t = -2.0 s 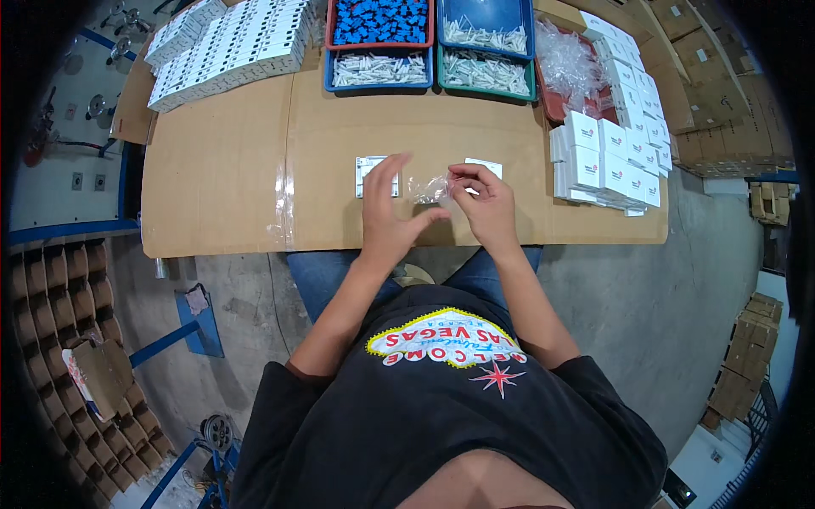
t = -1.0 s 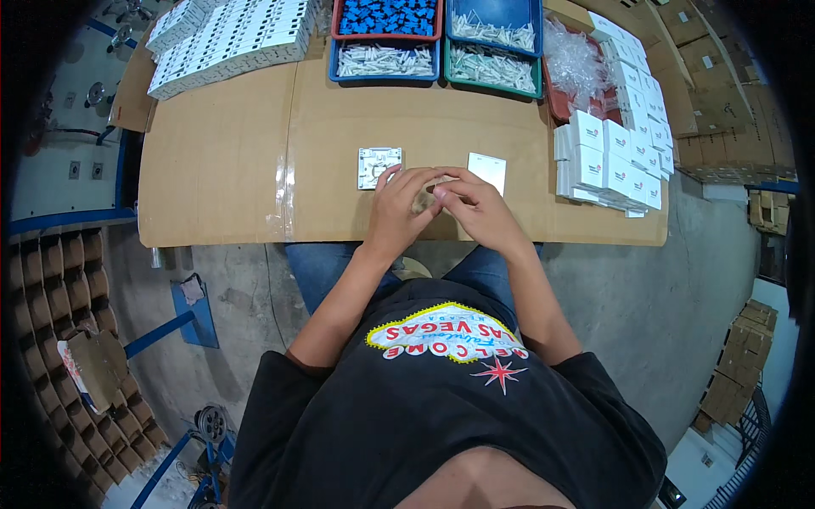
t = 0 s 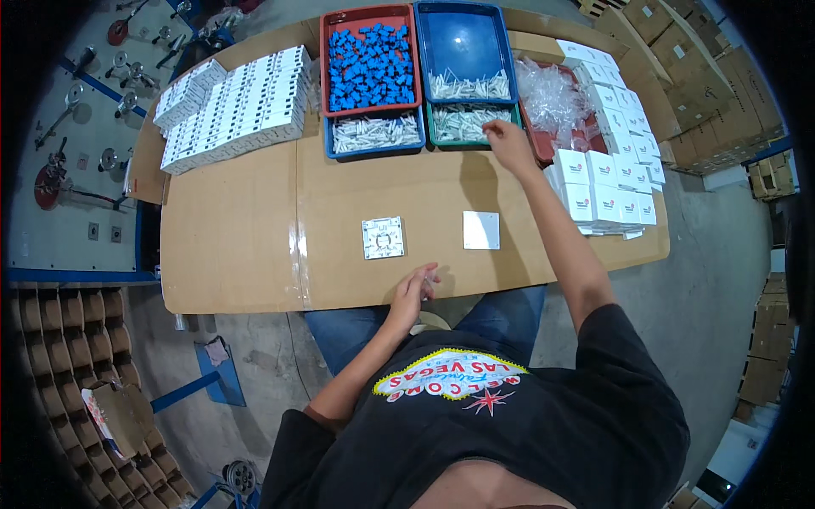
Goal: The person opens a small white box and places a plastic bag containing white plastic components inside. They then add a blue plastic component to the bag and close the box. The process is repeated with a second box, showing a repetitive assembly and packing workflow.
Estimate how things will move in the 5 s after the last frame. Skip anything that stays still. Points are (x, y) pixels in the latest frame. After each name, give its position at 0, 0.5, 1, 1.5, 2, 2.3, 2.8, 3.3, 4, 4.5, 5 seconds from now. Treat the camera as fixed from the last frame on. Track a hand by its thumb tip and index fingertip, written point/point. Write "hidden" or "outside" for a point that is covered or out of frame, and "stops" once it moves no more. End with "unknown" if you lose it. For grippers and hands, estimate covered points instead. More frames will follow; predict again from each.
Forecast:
small clear plastic bag: (428, 282) (413, 280) (399, 259) (416, 246) (417, 252) (420, 258) (420, 257) (421, 254) (410, 257) (408, 263) (407, 249)
small white plastic peg: hidden hidden (490, 98) (427, 219) hidden hidden hidden hidden (408, 273) (407, 277) (406, 265)
left hand: (423, 271)/(435, 266) (411, 272)/(418, 262) (383, 241)/(412, 235) (399, 230)/(426, 225) (402, 237)/(425, 232) (406, 236)/(427, 234) (408, 234)/(426, 232) (410, 233)/(427, 230) (398, 243)/(418, 240) (395, 247)/(416, 244) (388, 234)/(415, 230)
right hand: (486, 131)/(484, 128) (479, 90)/(476, 90) (486, 97)/(487, 97) (435, 218)/(432, 213) (423, 232)/(414, 236) (416, 235)/(410, 238) (414, 236)/(413, 236) (412, 233)/(417, 247) (456, 160)/(452, 158) (469, 124)/(467, 117) (459, 182)/(458, 169)

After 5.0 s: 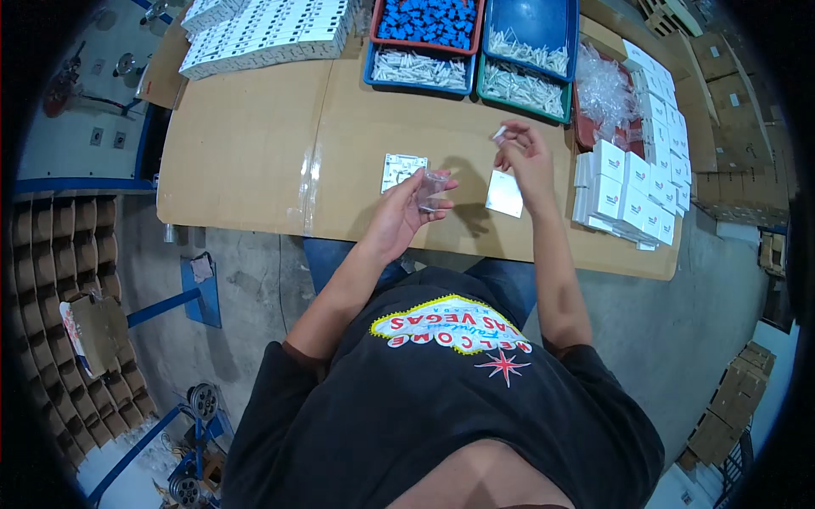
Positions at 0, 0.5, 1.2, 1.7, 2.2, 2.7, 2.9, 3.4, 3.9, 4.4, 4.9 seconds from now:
small clear plastic bag: (432, 191) (443, 201) (440, 198) (434, 205) (433, 207) (433, 208) (435, 206) (434, 208) (427, 212) (388, 211) (398, 182)
small white plastic peg: (427, 207) (436, 216) (434, 213) (432, 211) hidden hidden hidden hidden (418, 222) (380, 227) (393, 199)
small white plastic peg: (499, 132) (456, 181) hidden hidden hidden hidden hidden hidden (419, 219) (383, 224) (396, 195)
left hand: (416, 171)/(444, 174) (438, 179)/(459, 184) (432, 177)/(451, 182) (429, 178)/(450, 182) (428, 179)/(448, 182) (426, 179)/(445, 183) (426, 176)/(447, 178) (425, 179)/(447, 180) (416, 188)/(442, 195) (367, 196)/(401, 193) (375, 163)/(415, 162)
right hand: (501, 139)/(502, 125) (465, 180)/(462, 173) (451, 186)/(446, 187) (436, 183)/(429, 190) (430, 184)/(427, 192) (429, 190)/(427, 191) (432, 184)/(429, 186) (433, 183)/(427, 194) (459, 102)/(458, 101) (452, 72)/(451, 70) (454, 110)/(453, 104)

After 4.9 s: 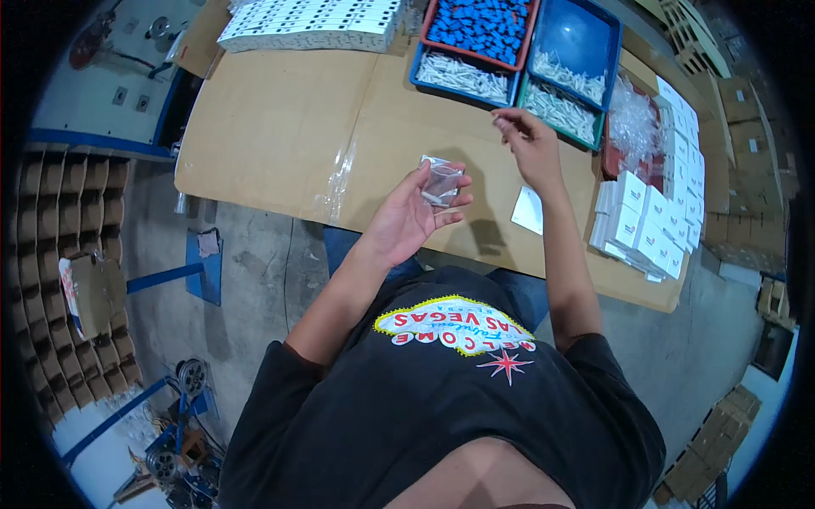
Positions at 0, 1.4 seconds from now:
small clear plastic bag: (441, 185) (458, 207)
small white plastic peg: (433, 200) (454, 212)
small white plastic peg: (437, 197) (456, 210)
left hand: (422, 162)/(459, 168) (451, 176)/(476, 182)
right hand: (498, 123)/(497, 117) (466, 184)/(456, 193)

